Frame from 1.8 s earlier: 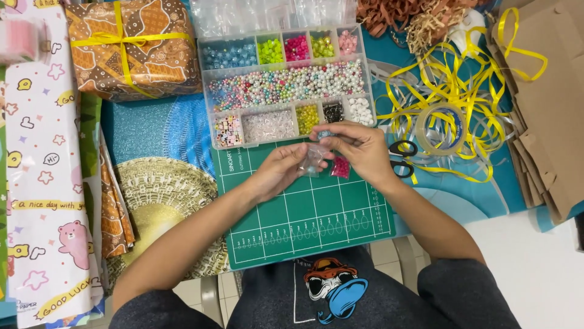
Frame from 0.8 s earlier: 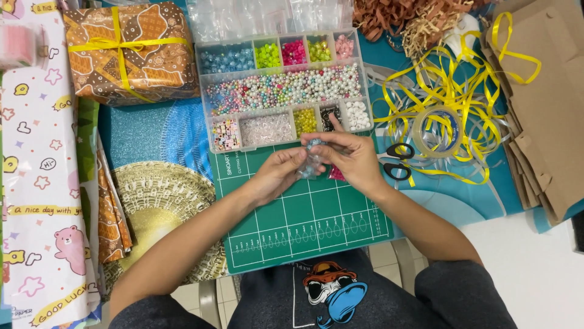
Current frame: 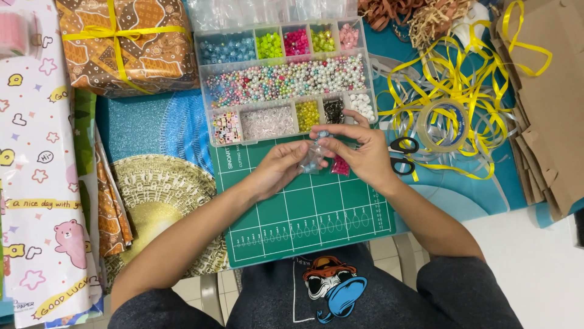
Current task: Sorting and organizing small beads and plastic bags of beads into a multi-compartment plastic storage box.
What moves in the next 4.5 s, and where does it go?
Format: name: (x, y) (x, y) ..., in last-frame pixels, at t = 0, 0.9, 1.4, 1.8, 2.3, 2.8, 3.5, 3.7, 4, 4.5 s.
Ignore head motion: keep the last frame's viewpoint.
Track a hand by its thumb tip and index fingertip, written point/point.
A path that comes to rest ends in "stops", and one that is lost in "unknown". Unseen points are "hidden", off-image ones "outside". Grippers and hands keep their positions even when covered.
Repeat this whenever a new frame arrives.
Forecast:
small clear zip bag of blue beads: (312, 158) (312, 159) (312, 160) (313, 160) (310, 156) (321, 151) (321, 152) (328, 148) (335, 160) (319, 173)
left hand: (306, 143)/(325, 145) (307, 144)/(325, 145) (310, 144)/(329, 147) (312, 142)/(329, 147) (306, 141)/(323, 144) (326, 166)/(331, 141) (330, 168)/(335, 149) (333, 187)/(338, 193) (333, 197)/(329, 208) (331, 193)/(330, 203)
right hand: (319, 142)/(315, 129) (327, 145)/(312, 135) (327, 139)/(310, 113) (323, 142)/(305, 117) (317, 151)/(315, 148) (325, 136)/(331, 138) (325, 139)/(324, 140) (338, 135)/(336, 127) (339, 149)/(333, 144) (323, 126)/(324, 118)

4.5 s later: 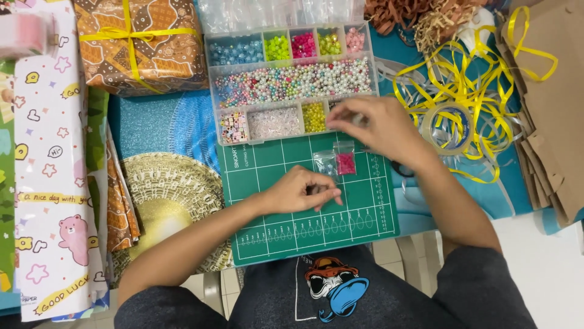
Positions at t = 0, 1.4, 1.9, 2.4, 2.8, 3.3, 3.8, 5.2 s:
small clear zip bag for letter beads: hidden hidden hidden outside (314, 138) (321, 152) (323, 158) (317, 165)
left hand: (336, 195)/(335, 204) (334, 189)/(341, 196) (336, 191)/(343, 198) (335, 188)/(343, 187) (329, 170)/(302, 115) (332, 174)/(318, 142) (327, 167)/(318, 145) (315, 149)/(329, 162)

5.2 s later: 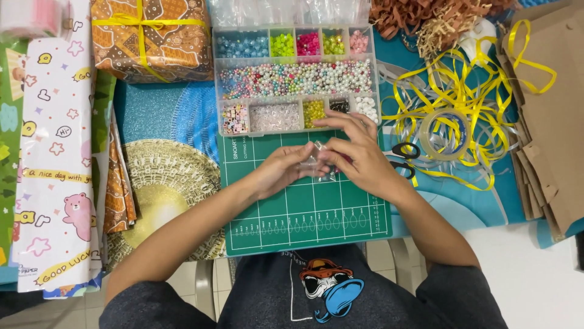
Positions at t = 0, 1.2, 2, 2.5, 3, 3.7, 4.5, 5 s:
right hand: (317, 157)/(323, 161) (247, 119)/(239, 123) (228, 120)/(229, 119) (225, 129)/(230, 117) (235, 120)/(234, 123) (233, 119)/(235, 124) (224, 132)/(231, 127) (231, 134)/(233, 131)

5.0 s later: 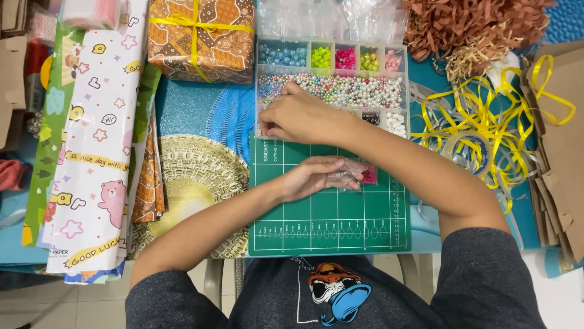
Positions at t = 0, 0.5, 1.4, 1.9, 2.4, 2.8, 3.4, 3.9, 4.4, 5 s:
pinch of white letter beads: hidden hidden hidden hidden hidden hidden (268, 121) (364, 144) (361, 155) (361, 154)
right hand: (267, 136)/(269, 133) (284, 148)/(269, 131) (280, 147)/(269, 132) (268, 144)/(271, 137) (279, 148)/(273, 140) (276, 147)/(270, 139) (268, 125)/(268, 120) (359, 145)/(359, 138) (361, 155)/(358, 148) (362, 153)/(358, 146)

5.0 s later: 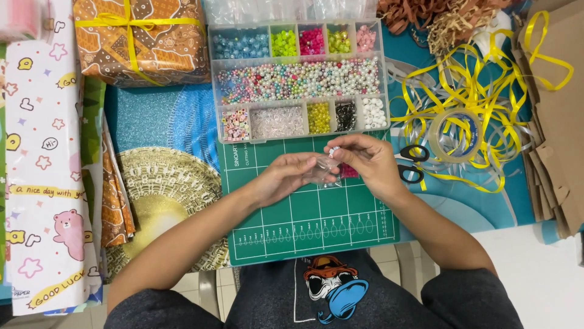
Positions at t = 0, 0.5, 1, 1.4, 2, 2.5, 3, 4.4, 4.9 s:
right hand: (333, 151)/(329, 143) (334, 152)/(330, 143) (335, 150)/(330, 143) (333, 152)/(329, 145) (333, 153)/(328, 146) (334, 154)/(329, 146) (334, 155)/(330, 150) (335, 154)/(334, 121) (338, 154)/(348, 114)

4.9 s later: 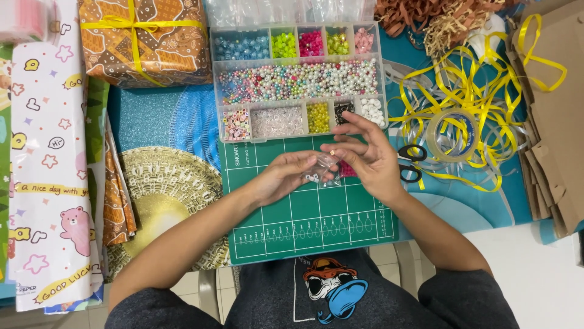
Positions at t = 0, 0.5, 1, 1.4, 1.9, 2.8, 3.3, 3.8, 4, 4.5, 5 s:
left hand: (313, 158)/(332, 159) (313, 156)/(334, 158) (314, 159)/(333, 161) (315, 160)/(332, 158) (314, 160)/(330, 156) (312, 163)/(327, 148) (313, 158)/(334, 160) stops
right hand: (336, 153)/(346, 114) (333, 135)/(325, 128) (231, 117)/(232, 120) (234, 127)/(236, 125) (234, 122)/(235, 124) (242, 124)/(235, 127) (237, 129)/(231, 133) (232, 132)/(233, 134) (232, 131)/(235, 130) (236, 136)/(239, 136) (257, 145)/(242, 137)

